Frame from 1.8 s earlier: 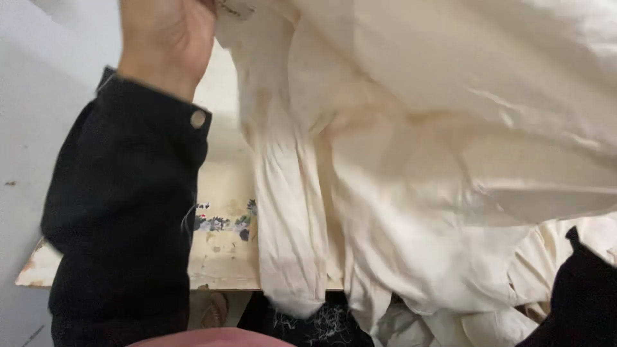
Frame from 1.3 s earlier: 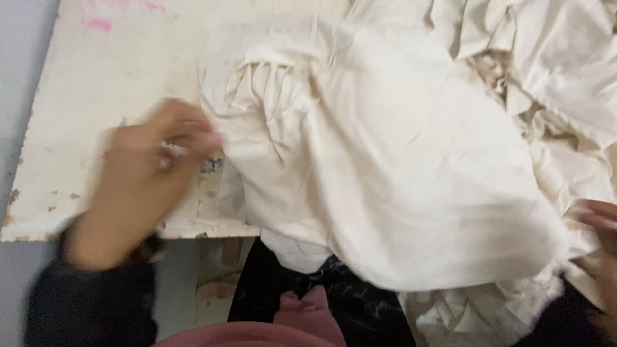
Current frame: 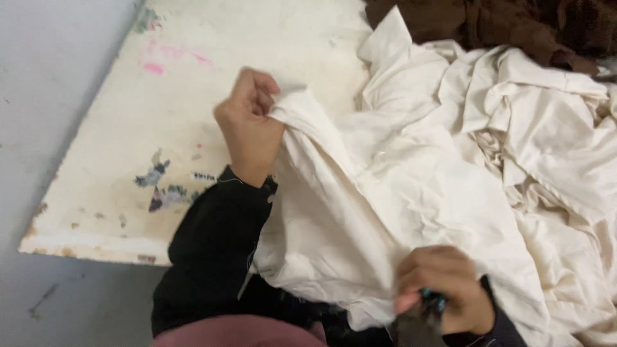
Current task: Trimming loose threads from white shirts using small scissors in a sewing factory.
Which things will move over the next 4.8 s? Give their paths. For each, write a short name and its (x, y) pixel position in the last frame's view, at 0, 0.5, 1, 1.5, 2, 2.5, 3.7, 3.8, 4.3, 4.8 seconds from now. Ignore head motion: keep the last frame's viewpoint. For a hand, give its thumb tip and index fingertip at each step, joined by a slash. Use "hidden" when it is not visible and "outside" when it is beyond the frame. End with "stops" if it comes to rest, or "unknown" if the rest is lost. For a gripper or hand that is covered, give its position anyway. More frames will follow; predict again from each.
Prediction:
white button-up shirt: (386, 202) (373, 213) (373, 213) (377, 221) (370, 219) (369, 217) (385, 214) (385, 216) (354, 212) (355, 205)
small black and teal thread snips: (431, 307) (375, 333) (381, 281) (388, 302) (350, 299) (331, 258) (487, 227) (488, 227) (473, 249) (481, 180)
left hand: (278, 107)/(280, 101) (280, 218)/(302, 200) (332, 224)/(317, 224) (310, 248)/(313, 256) (308, 238)/(310, 242) (298, 264)/(300, 266) (296, 272)/(299, 270) (274, 288)/(290, 288) (133, 229)/(113, 233) (305, 198)/(286, 204)
right hand: (394, 303)/(402, 299) (346, 322)/(347, 312) (370, 254)/(364, 253) (361, 277)/(364, 265) (328, 276)/(326, 273) (319, 266)/(323, 249) (463, 220)/(470, 213) (463, 217)/(472, 217) (461, 228)/(452, 236) (470, 172)/(493, 159)

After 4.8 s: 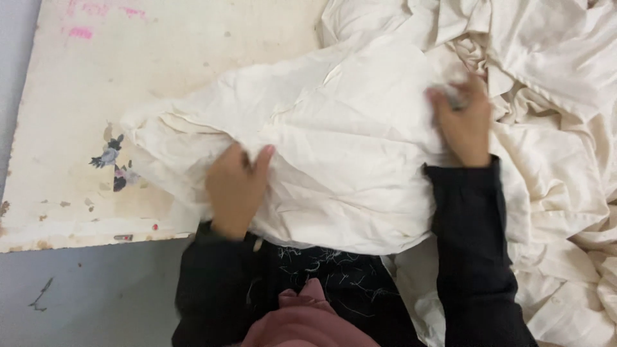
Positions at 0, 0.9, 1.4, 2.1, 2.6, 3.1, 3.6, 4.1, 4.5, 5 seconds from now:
white button-up shirt: (323, 149) (299, 187) (408, 50) (345, 148) (343, 154) (359, 141) (369, 150) (372, 155) (381, 152) (388, 146)
small black and teal thread snips: (456, 99) (440, 123) (431, 140) (420, 161) (432, 139) (429, 177) (549, 180) (524, 214) (497, 248) (486, 226)
left hand: (263, 149)/(248, 161) (179, 226)/(174, 252) outside (317, 186)/(306, 161) (242, 148)/(210, 115) (407, 164)/(399, 132) (336, 152)/(321, 166) (400, 196)/(395, 165) (442, 222)/(437, 218) (434, 235)/(415, 259)
right hand: (444, 92)/(466, 73) (415, 122)/(419, 95) outside (420, 153)/(410, 121) (415, 127)/(419, 118) (416, 153)/(415, 149) (501, 165)/(505, 167) (487, 190)/(481, 193) (478, 216)/(465, 212) (471, 237)/(485, 216)

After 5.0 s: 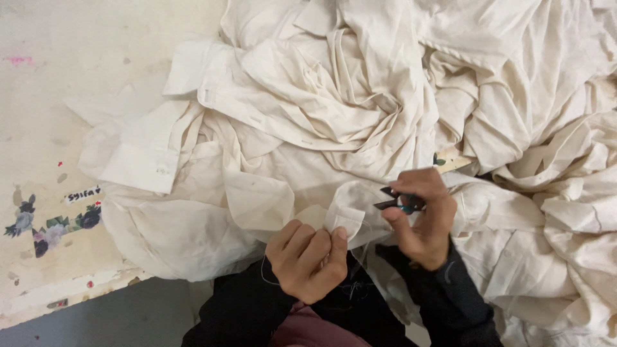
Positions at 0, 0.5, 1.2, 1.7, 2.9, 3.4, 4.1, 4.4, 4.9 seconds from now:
white button-up shirt: (275, 145) (278, 144) (278, 148) (266, 153) (262, 159) (265, 159) (260, 160) stops
small black and teal thread snips: (400, 200) (377, 221) (400, 222) (386, 225) (362, 241) (357, 226) (387, 250) (395, 196) (358, 233)
left hand: (340, 226)/(330, 255) (345, 225)/(343, 240) (364, 233)/(354, 235) (215, 170)/(193, 175) (311, 220)/(310, 193) (293, 229)/(271, 197) (252, 199)/(257, 182) (232, 216)/(246, 193) (295, 234)/(292, 220)
right hand: (387, 215)/(398, 190) (378, 229)/(386, 217) (370, 237)/(371, 211) (374, 187)/(366, 189) (348, 230)/(356, 212) (345, 240)/(353, 221) (378, 225)/(365, 222) (387, 199)/(382, 175) (339, 236)/(349, 227)

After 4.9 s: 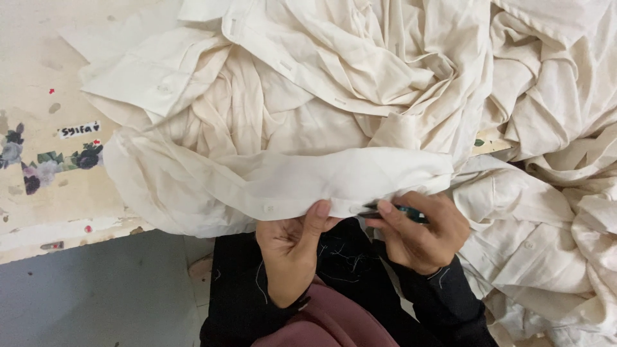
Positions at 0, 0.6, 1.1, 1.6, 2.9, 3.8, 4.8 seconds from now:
white button-up shirt: (289, 120) (290, 120) (296, 115) (298, 112) (294, 112) (301, 112) (302, 114)
small black and teal thread snips: (393, 212) (404, 206) (516, 180) (535, 174) (372, 226) (375, 227) (370, 235)
left hand: (325, 207)/(321, 190) (316, 207)/(310, 187) (350, 182)/(346, 171) (355, 202)/(350, 181) (308, 244)/(304, 271) (312, 242)/(306, 268) (316, 237)/(326, 228)
right hand: (369, 212)/(385, 206) (379, 206)/(409, 189) (486, 173)/(463, 187) (505, 160)/(488, 167) (354, 246)/(361, 215) (347, 247)/(364, 225) (346, 243)/(355, 217)

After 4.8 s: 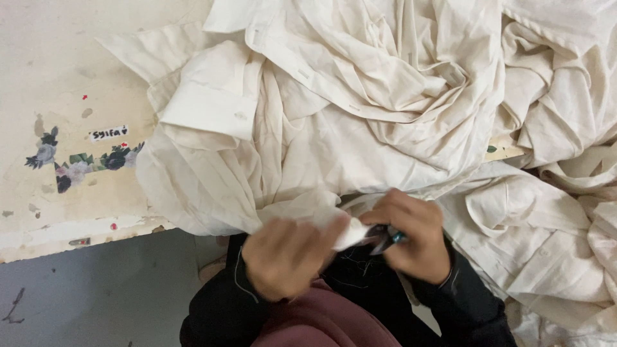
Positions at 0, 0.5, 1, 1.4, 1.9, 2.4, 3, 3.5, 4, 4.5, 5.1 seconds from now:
white button-up shirt: (318, 120) (321, 122) (322, 123) (319, 122) (319, 124) (314, 126) (316, 125) (318, 126) (322, 126) (328, 130) (326, 135)
small black and teal thread snips: (382, 237) (390, 226) (387, 221) (424, 185) (357, 219) (377, 206) (365, 221) (366, 231) (422, 183) (359, 210) (349, 227)
left hand: (330, 237)/(340, 229) (339, 224)/(344, 238) (351, 236)/(349, 243) (283, 237)/(286, 241) (305, 235)/(277, 263) (310, 242)/(289, 252) (296, 256)/(299, 284) (302, 260)/(303, 284) (270, 227)/(266, 227) (305, 248)/(303, 231) (288, 259)/(288, 279)
right hand: (359, 245)/(367, 220) (377, 235)/(378, 209) (376, 246)/(366, 184) (387, 179)/(389, 176) (333, 231)/(343, 213) (348, 231)/(353, 198) (351, 239)/(360, 211) (347, 244)/(348, 235) (397, 175)/(396, 191) (332, 240)/(343, 185) (328, 243)/(342, 223)

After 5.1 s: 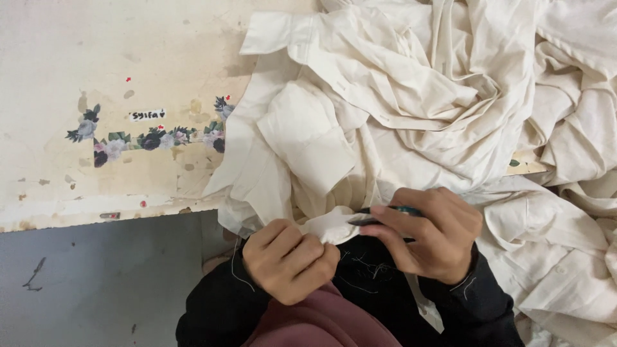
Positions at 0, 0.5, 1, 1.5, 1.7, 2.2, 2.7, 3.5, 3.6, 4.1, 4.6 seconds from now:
small black and teal thread snips: (384, 215) (354, 271) (373, 216) (386, 231) (429, 193) (389, 190) (387, 212) (361, 221) (355, 223) (373, 235) (431, 227)
left hand: (324, 238)/(322, 258) (311, 228)/(317, 250) (312, 237)/(320, 248) (319, 237)/(324, 241) (319, 204)/(305, 202) (308, 211)/(312, 217) (321, 218)/(321, 225) (311, 233)/(305, 254) (313, 234)/(306, 255) (301, 230)/(304, 257) (257, 203)/(278, 205)
right hand: (360, 229)/(378, 210) (339, 247)/(333, 227) (360, 228)/(366, 206) (367, 233)/(369, 215) (395, 196)/(396, 196) (369, 195)/(386, 169) (360, 227)/(353, 203) (356, 235)/(353, 216) (354, 236)/(349, 215) (355, 239)/(362, 219) (435, 192)/(426, 194)

